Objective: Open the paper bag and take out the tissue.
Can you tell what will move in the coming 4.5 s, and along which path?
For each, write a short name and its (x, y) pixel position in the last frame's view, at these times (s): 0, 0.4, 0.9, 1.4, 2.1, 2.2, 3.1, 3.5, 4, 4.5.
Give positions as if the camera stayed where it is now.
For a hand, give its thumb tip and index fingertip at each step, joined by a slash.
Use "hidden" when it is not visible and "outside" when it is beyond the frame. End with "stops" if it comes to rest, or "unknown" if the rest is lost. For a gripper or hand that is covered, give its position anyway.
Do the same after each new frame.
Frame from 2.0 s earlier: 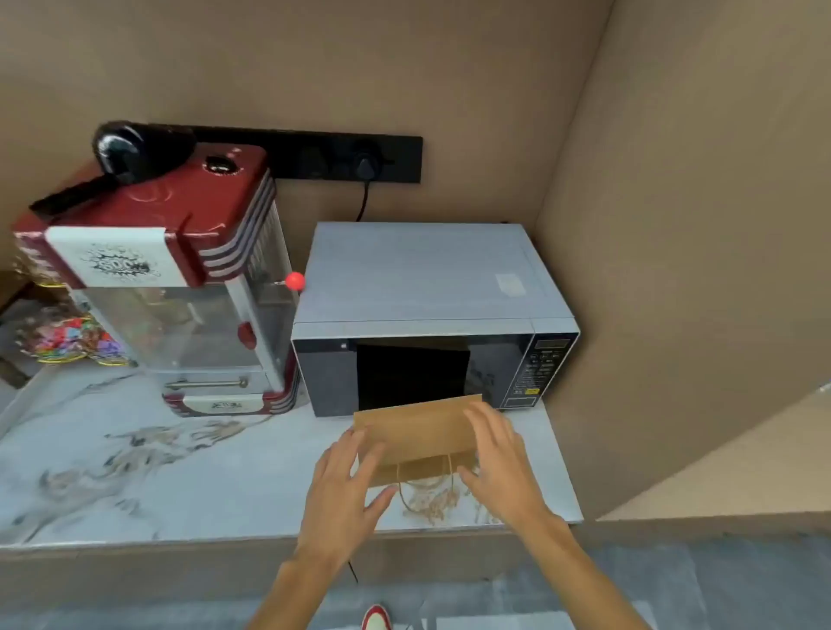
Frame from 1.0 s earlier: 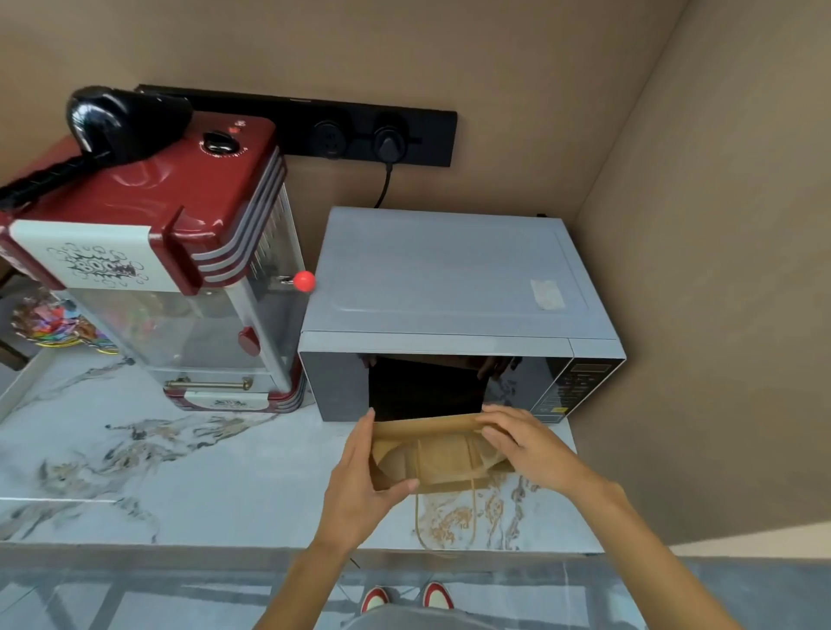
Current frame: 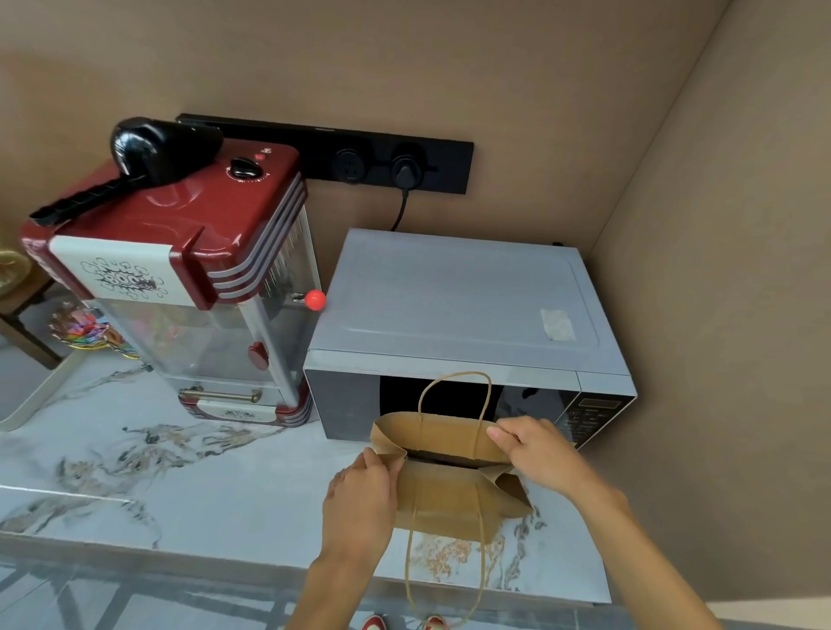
brown paper bag: (448, 475) (442, 470) (435, 470) (447, 474) (466, 478) (468, 480) (469, 495) (469, 488) (469, 470) (451, 469)
white tissue: hidden (422, 481) (422, 481) (422, 481) (422, 481) (422, 481) (422, 481) (422, 481) (422, 481) (400, 481)
left hand: (396, 455)/(380, 466) (390, 445)/(392, 475) (387, 438)/(395, 453) (384, 446)/(397, 464) (400, 461)/(385, 426) (403, 461)/(386, 419) (383, 478)/(391, 411) (378, 486)/(386, 429) (387, 466)/(387, 428) (387, 459)/(387, 438)
right hand: (491, 427)/(517, 452) (484, 424)/(506, 429) (467, 464)/(456, 475) (467, 471)/(453, 457) (465, 513)/(439, 449) (465, 512)/(434, 455) (443, 558)/(401, 455) (461, 540)/(428, 457) (454, 483)/(460, 480) (444, 483)/(451, 490)

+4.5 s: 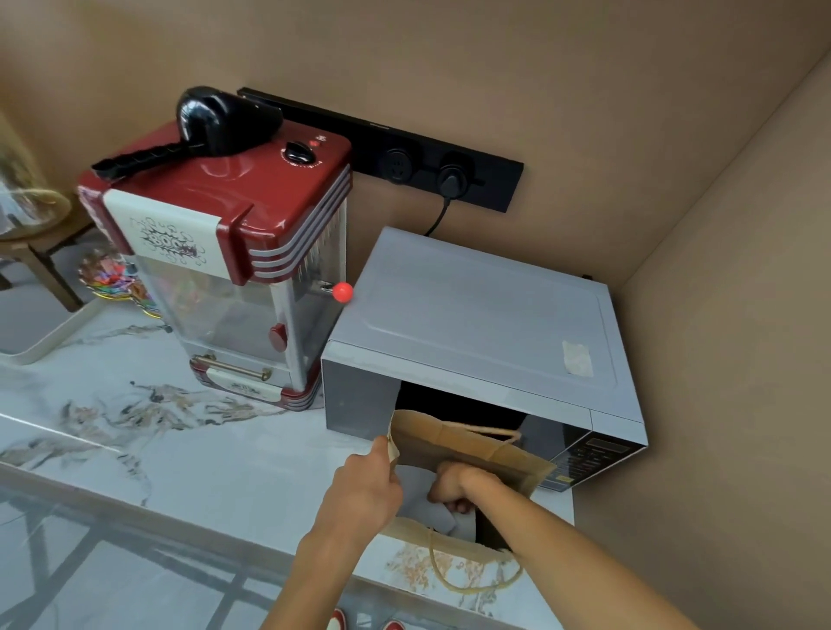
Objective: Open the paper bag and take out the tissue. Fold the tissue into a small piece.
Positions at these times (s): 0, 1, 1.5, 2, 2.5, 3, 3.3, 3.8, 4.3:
brown paper bag: (457, 488) (464, 490) (510, 441) stops
white tissue: (426, 500) (583, 509) (807, 536) hidden outside (709, 323) (726, 291) (729, 283) (670, 259)
left hand: (388, 464)/(390, 442) (409, 456)/(401, 437) (419, 414)/(429, 397) (456, 396)/(468, 402) (490, 366)/(507, 334) (506, 286)/(528, 269) (524, 310)/(531, 259) (617, 390)/(635, 262) (518, 252)/(535, 264)
right hand: (436, 496)/(442, 504) (461, 469)/(478, 491) (583, 464)/(595, 488) (681, 446)/(652, 441) (699, 422)/(659, 415) (648, 343)/(631, 324) (659, 322)/(643, 299) (673, 265)/(641, 238) (682, 261)/(675, 251)

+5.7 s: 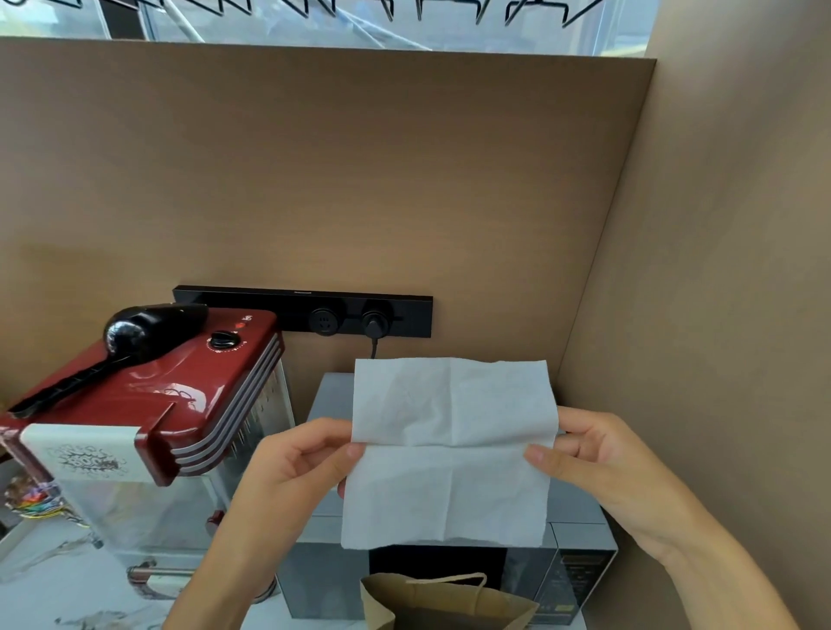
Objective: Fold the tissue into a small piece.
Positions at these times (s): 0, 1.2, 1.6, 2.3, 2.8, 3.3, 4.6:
white tissue: (449, 451) (491, 499) (483, 451) (435, 439) (452, 460) (460, 458) (462, 464)
left hand: (354, 446)/(373, 433) (450, 462)/(464, 456) (437, 423)/(450, 426) (411, 415)/(448, 414) (439, 416)/(454, 411) (433, 418)/(442, 419) (397, 427)/(417, 438)
right hand: (522, 451)/(497, 420) (500, 434)/(507, 444) (544, 365)/(504, 359) (466, 395)/(445, 393) (467, 419)/(452, 403) (472, 425)/(462, 402) (515, 421)/(505, 429)

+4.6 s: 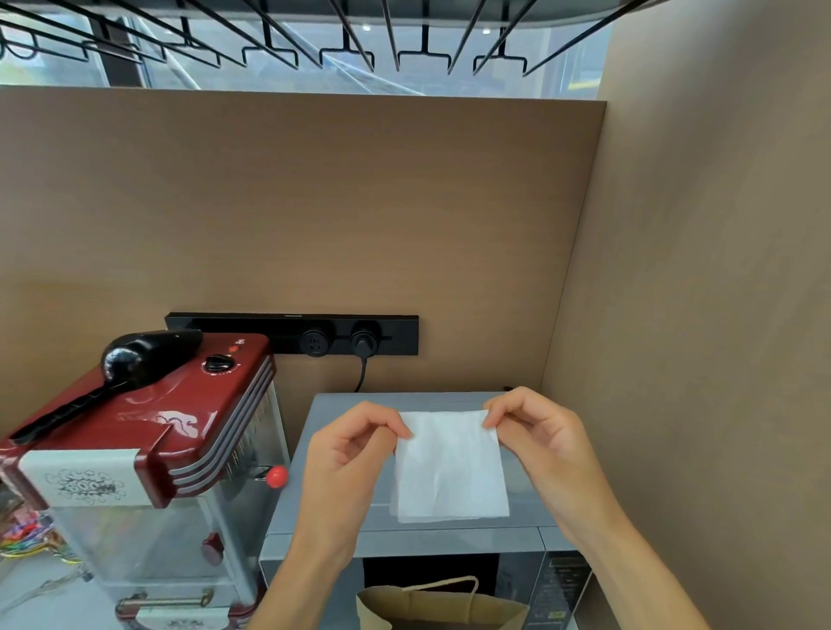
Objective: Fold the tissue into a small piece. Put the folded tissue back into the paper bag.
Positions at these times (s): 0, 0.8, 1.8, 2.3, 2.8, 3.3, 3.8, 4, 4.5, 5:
brown paper bag: (440, 611) (440, 611) (440, 611) (440, 611) (440, 611) (440, 611) (440, 611) (440, 611) (440, 611) (405, 621)
white tissue: (449, 465) (447, 473) (434, 471) (443, 452) (437, 436) (434, 437) (429, 460) (422, 487) (497, 582) outside
left hand: (388, 435)/(407, 442) (404, 404)/(402, 387) (415, 418)/(419, 422) (417, 401)/(433, 412) (409, 382)/(428, 412) (405, 376)/(423, 403) (396, 400)/(411, 425) (399, 428)/(411, 444) (368, 552)/(376, 558) outside/(392, 579)
right hand: (495, 423)/(486, 430) (468, 410)/(466, 420) (450, 416)/(443, 425) (454, 397)/(452, 398) (442, 380)/(443, 412) (457, 377)/(452, 422) (420, 423)/(416, 431) (426, 453)/(415, 458) (495, 550)/(480, 556) (480, 618)/(466, 629)

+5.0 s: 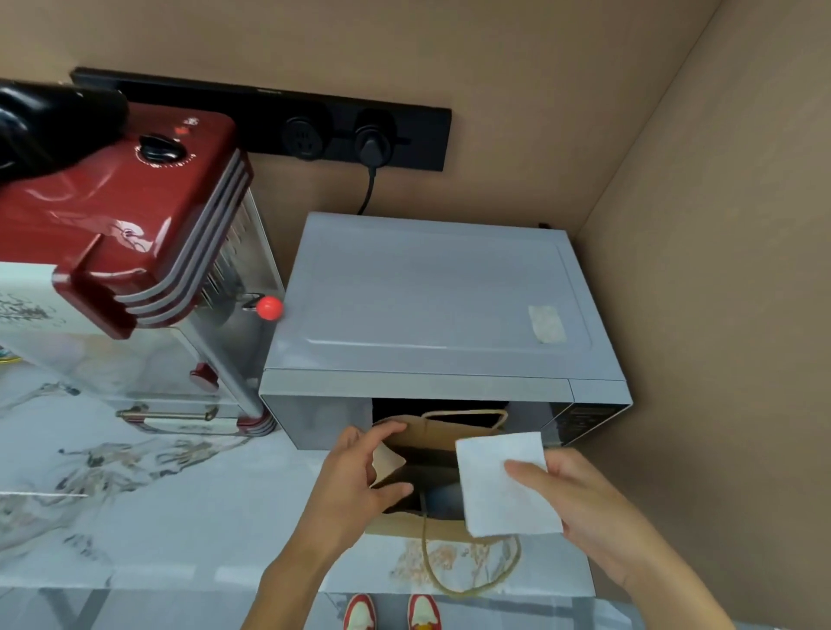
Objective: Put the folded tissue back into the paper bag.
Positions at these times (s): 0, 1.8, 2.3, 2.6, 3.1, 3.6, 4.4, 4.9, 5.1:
brown paper bag: (439, 483) (459, 489) (463, 492) (463, 497) (471, 503) (479, 509) (491, 520) (488, 521) (485, 515)
white tissue: (506, 485) hidden (404, 502) (404, 502) (406, 501) (429, 511) stops
blue and white paper cup: (445, 500) (445, 500) (445, 500) (445, 500) (445, 500) (445, 500) (481, 557) (465, 544) (475, 545)
left hand: (411, 482)/(408, 419) (413, 520)/(378, 406) (412, 525)/(393, 418) (411, 524)/(392, 419) (419, 522)/(392, 416) (427, 513)/(387, 408) (445, 507)/(377, 409) (439, 498)/(353, 412) (440, 498)/(364, 413)

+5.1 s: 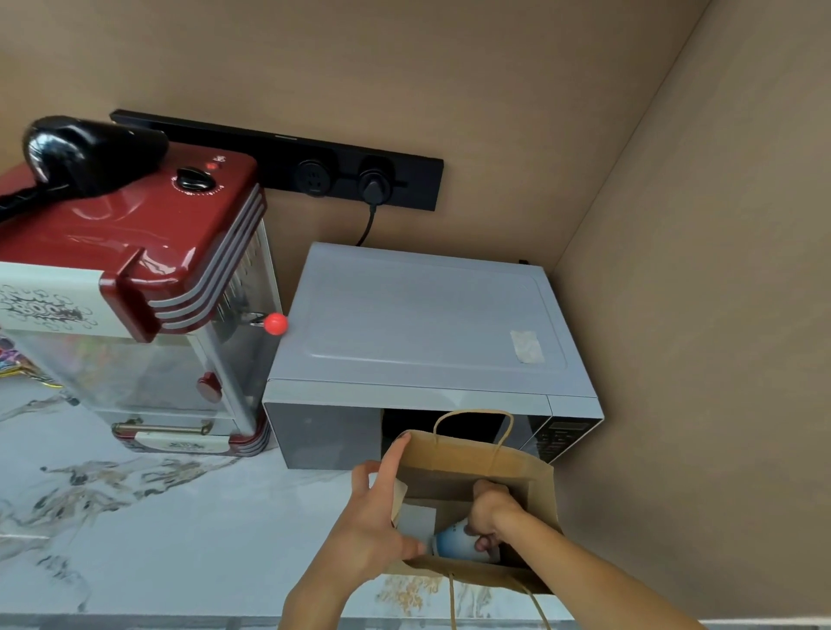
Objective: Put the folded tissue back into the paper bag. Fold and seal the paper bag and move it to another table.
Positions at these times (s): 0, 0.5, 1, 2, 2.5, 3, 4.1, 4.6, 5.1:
brown paper bag: (473, 512) (477, 514) (473, 514) (470, 517) (469, 526) (466, 548) (449, 540) stops
blue and white paper cup: (464, 542) (451, 532) (449, 527) (472, 521) (472, 521) hidden hidden hidden hidden
left hand: (430, 502)/(361, 421) (435, 522)/(387, 425) (431, 540)/(405, 431) (375, 443)/(377, 440) (388, 457)/(394, 481) (399, 527)/(399, 510) (431, 502)/(429, 501) (396, 499)/(407, 503) (393, 514)/(402, 500)
right hand: (476, 531)/(473, 519) (465, 533)/(454, 512) (457, 545)/(455, 523) (589, 475)/(574, 498) (534, 485)/(527, 509) (527, 552)/(521, 522) (460, 510)/(461, 514) (479, 507)/(474, 505) (501, 523)/(499, 520)

